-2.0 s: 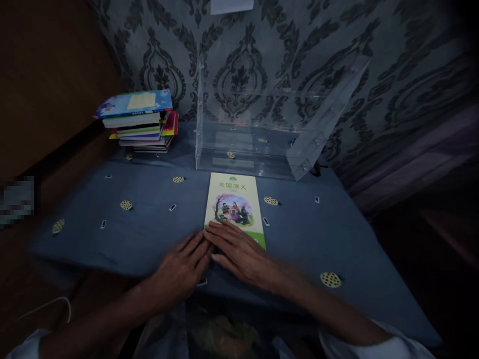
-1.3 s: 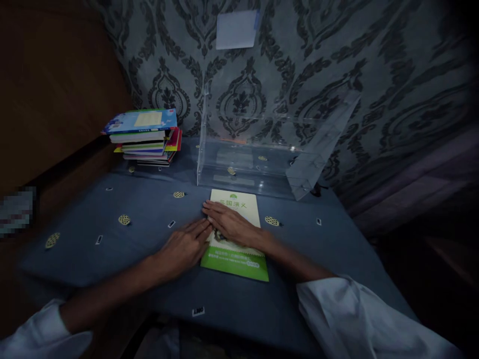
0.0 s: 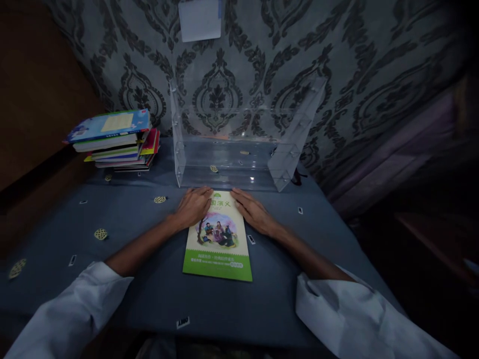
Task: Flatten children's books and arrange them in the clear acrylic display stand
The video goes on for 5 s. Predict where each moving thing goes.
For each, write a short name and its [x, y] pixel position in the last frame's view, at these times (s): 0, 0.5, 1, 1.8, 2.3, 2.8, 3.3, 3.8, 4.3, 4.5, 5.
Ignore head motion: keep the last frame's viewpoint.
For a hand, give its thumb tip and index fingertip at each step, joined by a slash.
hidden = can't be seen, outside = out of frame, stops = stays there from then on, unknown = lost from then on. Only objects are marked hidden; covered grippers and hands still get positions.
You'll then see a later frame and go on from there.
left hand: [209, 199]/[214, 195] [211, 206]/[217, 196] [202, 217]/[207, 205] [237, 201]/[245, 196] [236, 219]/[247, 212] [239, 260]/[252, 248] [230, 295]/[246, 276] [201, 257]/[208, 233] [201, 225]/[202, 209] [200, 217]/[199, 202] [211, 222]/[209, 205]
right hand: [234, 204]/[227, 193] [238, 219]/[231, 203] [239, 218]/[231, 202] [240, 225]/[233, 206] [244, 236]/[234, 219] [252, 284]/[237, 260] [256, 308]/[237, 285] [246, 283]/[234, 260] [234, 248]/[228, 229] [235, 249]/[230, 230] [245, 235]/[240, 216]

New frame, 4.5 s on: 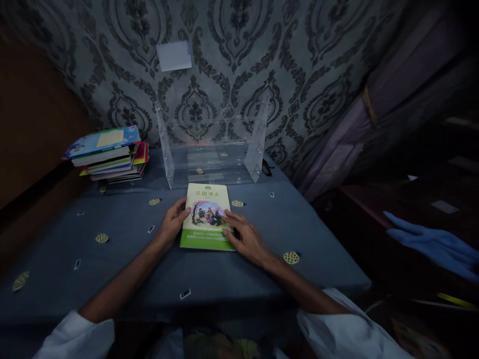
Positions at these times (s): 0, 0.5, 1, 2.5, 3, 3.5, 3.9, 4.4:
green and cream children's book: [208, 214] [208, 209] [227, 196] [215, 221] stops
left hand: [193, 207]/[190, 198] [200, 205]/[199, 196] [196, 196]/[205, 188] [194, 200]/[198, 195] [204, 200]/[207, 194] [223, 199]/[229, 193] [226, 197]/[233, 192] [227, 199]/[233, 194]
right hand: [224, 230]/[218, 217] [230, 216]/[225, 204] [244, 196]/[238, 187] [227, 206]/[221, 198] [227, 207]/[221, 198] [229, 206]/[221, 197] [231, 204]/[222, 197] [232, 205]/[222, 199]

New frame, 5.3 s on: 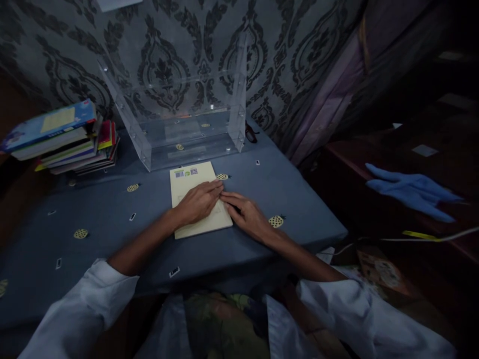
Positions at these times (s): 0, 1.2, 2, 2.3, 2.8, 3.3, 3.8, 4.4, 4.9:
left hand: [218, 197]/[224, 189] [219, 245]/[234, 228] [214, 234]/[229, 217] [217, 242]/[229, 223] [170, 255]/[186, 233] [168, 243]/[183, 225] [175, 211]/[185, 200] [180, 188]/[183, 191] [180, 184]/[185, 179]
right hand: [226, 205]/[213, 198] [241, 242]/[228, 236] [233, 223]/[223, 224] [232, 227]/[219, 220] [195, 239]/[179, 232] [174, 214]/[165, 211] [176, 177]/[170, 176] [183, 183]/[173, 183] [188, 176]/[180, 171]

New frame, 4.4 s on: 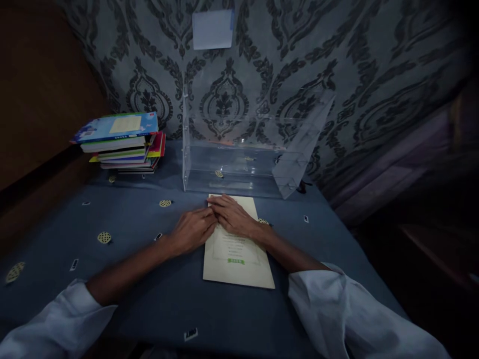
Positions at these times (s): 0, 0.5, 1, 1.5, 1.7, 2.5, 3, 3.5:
left hand: [215, 222]/[215, 225] [214, 217]/[219, 211] [214, 211]/[219, 201] [238, 219]/[239, 200] [251, 225]/[251, 203] [255, 228]/[262, 211] [255, 240]/[262, 226] [241, 226]/[244, 212]
right hand: [216, 215]/[205, 210] [224, 209]/[215, 200] [248, 210]/[242, 199] [252, 211]/[242, 198] [253, 211]/[245, 195] [260, 211]/[248, 196] [256, 209]/[247, 198] [251, 215]/[243, 203]

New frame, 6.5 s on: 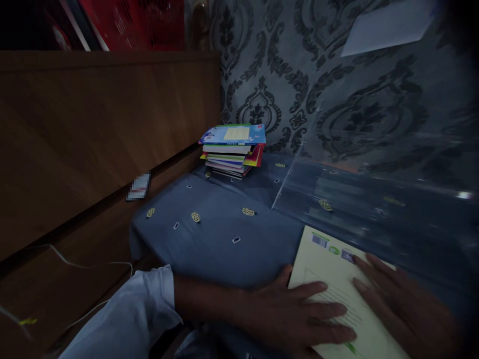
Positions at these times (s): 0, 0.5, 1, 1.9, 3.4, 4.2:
green and cream children's book: [343, 303] [345, 301] [344, 307] [332, 296] [323, 352] [387, 319]
left hand: outside/[344, 333] [326, 275]/[322, 244] [325, 256]/[326, 237] [318, 251]/[323, 236] [300, 308]/[321, 296] [328, 285]/[319, 273]

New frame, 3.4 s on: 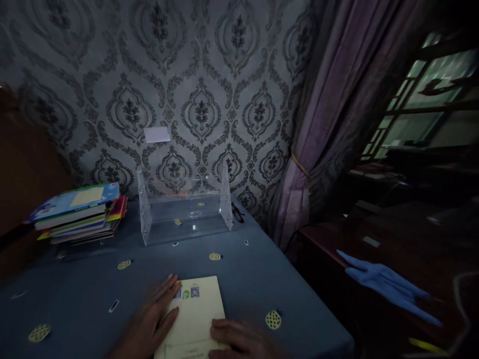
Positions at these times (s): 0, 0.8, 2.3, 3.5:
green and cream children's book: [192, 322] [186, 267] [199, 224] [196, 213]
left hand: [174, 307]/[182, 284] [160, 274]/[166, 270] [188, 218]/[183, 217] [184, 212]/[180, 212]

